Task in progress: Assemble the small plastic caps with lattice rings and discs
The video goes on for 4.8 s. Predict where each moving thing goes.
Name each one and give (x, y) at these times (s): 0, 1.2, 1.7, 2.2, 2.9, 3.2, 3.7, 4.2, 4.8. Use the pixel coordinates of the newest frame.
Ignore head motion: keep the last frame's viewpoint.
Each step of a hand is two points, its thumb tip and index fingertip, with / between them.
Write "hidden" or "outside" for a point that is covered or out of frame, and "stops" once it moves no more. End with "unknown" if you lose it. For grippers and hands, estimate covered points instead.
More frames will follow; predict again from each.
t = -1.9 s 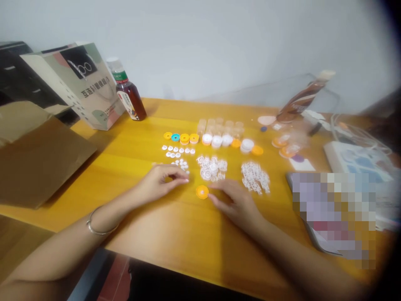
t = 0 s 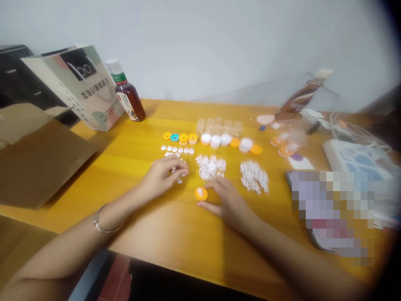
small white disc: hidden (181, 174) (194, 193) (201, 195) hidden hidden hidden hidden hidden
left hand: (186, 171)/(188, 172) (181, 177)/(184, 176) (192, 193)/(196, 191) (199, 193)/(196, 188) (195, 203)/(204, 200) (192, 198)/(198, 198) (195, 200)/(197, 201) (195, 201)/(198, 201) (198, 208)/(206, 202)
right hand: (201, 202)/(204, 190) (204, 201)/(201, 191) (204, 201)/(201, 192) (204, 198)/(201, 192) (204, 202)/(204, 199) (204, 208)/(203, 192) (206, 202)/(203, 198) (205, 202)/(203, 198) (207, 201)/(204, 193)

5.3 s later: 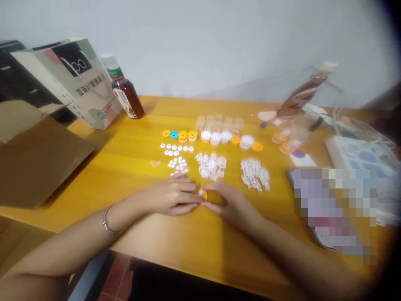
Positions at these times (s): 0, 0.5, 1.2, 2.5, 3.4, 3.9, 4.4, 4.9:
orange plastic cap: (204, 195) (203, 194) (202, 195) (204, 188) (208, 185) stops
left hand: (195, 205)/(204, 203) (195, 203)/(203, 202) (193, 201)/(200, 199) (201, 191)/(204, 182) (203, 190)/(204, 189) (205, 189)/(202, 187) stops
right hand: (206, 201)/(202, 192) (206, 200)/(203, 191) (205, 201)/(201, 191) (209, 197)/(212, 187) (209, 185)/(214, 185) stops

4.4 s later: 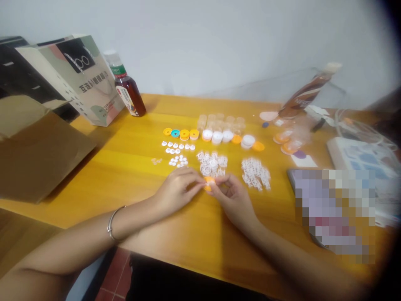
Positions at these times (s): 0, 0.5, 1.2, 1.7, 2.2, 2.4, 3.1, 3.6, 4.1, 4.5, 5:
left hand: (203, 184)/(206, 185) (204, 184)/(205, 187) (204, 184)/(204, 186) (207, 190)/(208, 180) (207, 188)/(207, 183) (207, 187)/(206, 181) (207, 187)/(204, 183) (206, 189)/(205, 182) (204, 184)/(203, 180) (205, 189)/(204, 182) (202, 171)/(201, 168)
right hand: (210, 183)/(216, 184) (209, 184)/(215, 184) (209, 184)/(215, 184) (209, 184)/(216, 184) (208, 185)/(215, 185) (208, 184)/(216, 185) (211, 185)/(214, 186) (211, 186)/(212, 183) (208, 196)/(207, 180) stops

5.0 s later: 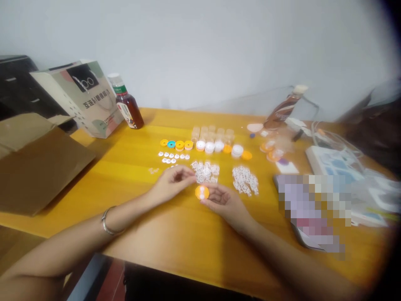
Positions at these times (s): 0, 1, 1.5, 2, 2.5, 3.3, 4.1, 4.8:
white plastic cap: (200, 145) (192, 156) (189, 176) (194, 182) (200, 192) (199, 196) stops
left hand: (196, 178)/(195, 175) (186, 155)/(191, 154) (184, 174)/(191, 167) (191, 185)/(198, 174) (197, 197)/(206, 185) (197, 200)/(209, 189) (198, 205)/(203, 191) (198, 208)/(206, 192)
right hand: (202, 202)/(201, 186) (203, 200)/(201, 185) (203, 198)/(203, 185) (203, 197)/(203, 187) (201, 201)/(202, 191) (201, 203)/(202, 194) (200, 205)/(199, 196) (200, 205)/(200, 193)

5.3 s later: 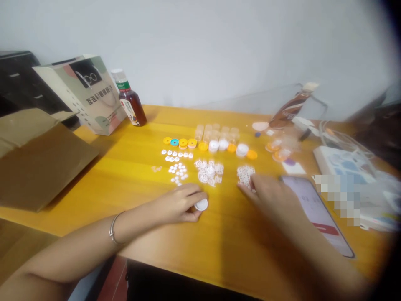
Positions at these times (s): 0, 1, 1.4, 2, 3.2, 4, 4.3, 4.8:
white plastic cap: (201, 204) (211, 211) (214, 215) stops
white lattice ring: hidden (222, 184) (223, 185) (222, 184) (219, 185) (214, 185) (214, 185) (210, 187)
white lattice ring: hidden hidden hidden hidden (197, 178) (202, 179) (205, 182) (208, 186)
left hand: (197, 208)/(209, 200) (208, 218)/(217, 206) (195, 179)/(201, 175) (199, 178)/(201, 181) (201, 178)/(199, 180) (202, 181)/(206, 173) (203, 185)/(207, 178) (207, 185)/(209, 181)
right hand: (243, 183)/(254, 190) (222, 181)/(222, 190) (223, 180)/(223, 187) (222, 180)/(224, 186) (221, 182)/(223, 188) (218, 187)/(217, 187) (217, 188)/(215, 188) (213, 190)/(210, 190)

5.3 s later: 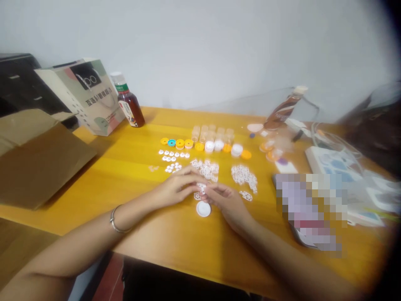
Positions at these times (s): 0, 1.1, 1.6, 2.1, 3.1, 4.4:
white lattice ring: (201, 186) (199, 185) (201, 184) (202, 184) (194, 183) (194, 177)
left hand: (199, 187)/(211, 183) (201, 189)/(203, 182) (201, 187)/(205, 181) (201, 184)/(202, 183) (192, 185)/(195, 183) (193, 180)/(195, 173)

